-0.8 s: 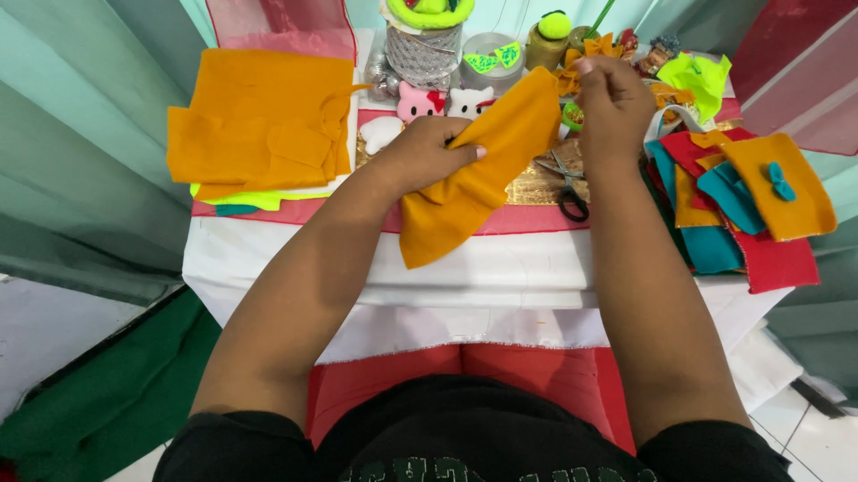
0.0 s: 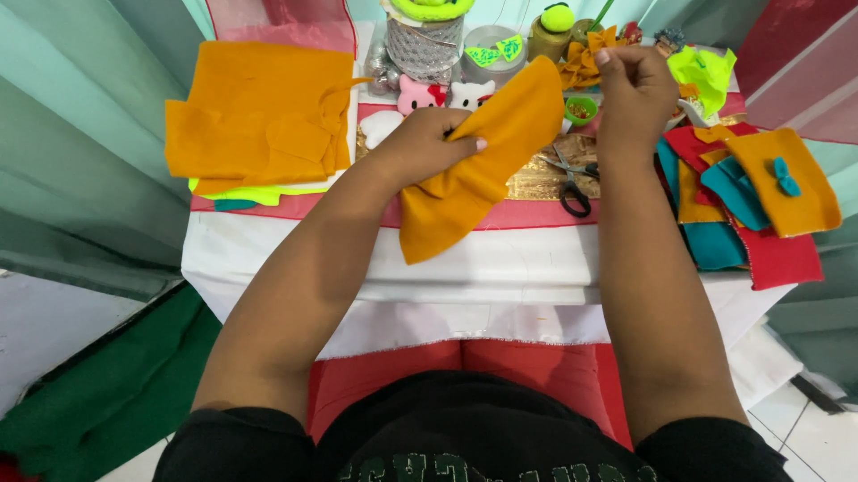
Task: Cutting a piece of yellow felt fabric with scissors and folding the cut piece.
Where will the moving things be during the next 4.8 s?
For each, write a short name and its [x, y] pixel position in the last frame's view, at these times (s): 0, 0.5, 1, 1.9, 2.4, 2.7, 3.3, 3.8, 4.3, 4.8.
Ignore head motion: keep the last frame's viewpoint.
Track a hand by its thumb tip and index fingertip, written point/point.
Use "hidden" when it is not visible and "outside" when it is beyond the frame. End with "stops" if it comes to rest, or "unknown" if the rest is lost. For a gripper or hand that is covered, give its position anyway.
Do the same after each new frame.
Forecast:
long mustard-yellow felt piece with pointed end: [481, 159] [444, 100] [444, 94] [458, 101] [455, 102] [456, 101] [456, 101] [455, 99] [455, 85] [453, 90]
left hand: [481, 143]/[471, 151] [431, 68]/[428, 73] [425, 66]/[428, 60] [433, 67]/[439, 68] [426, 63]/[432, 54] [429, 63]/[435, 55] [430, 63]/[436, 59] [427, 61]/[431, 48] stops
right hand: [603, 53]/[605, 58] [656, 45]/[617, 89] [522, 109]/[518, 122] [472, 132]/[501, 137] [470, 138]/[483, 117] [484, 121]/[493, 127] [478, 128]/[502, 132] [502, 114]/[506, 135] [491, 120]/[504, 118] [495, 114]/[489, 107]

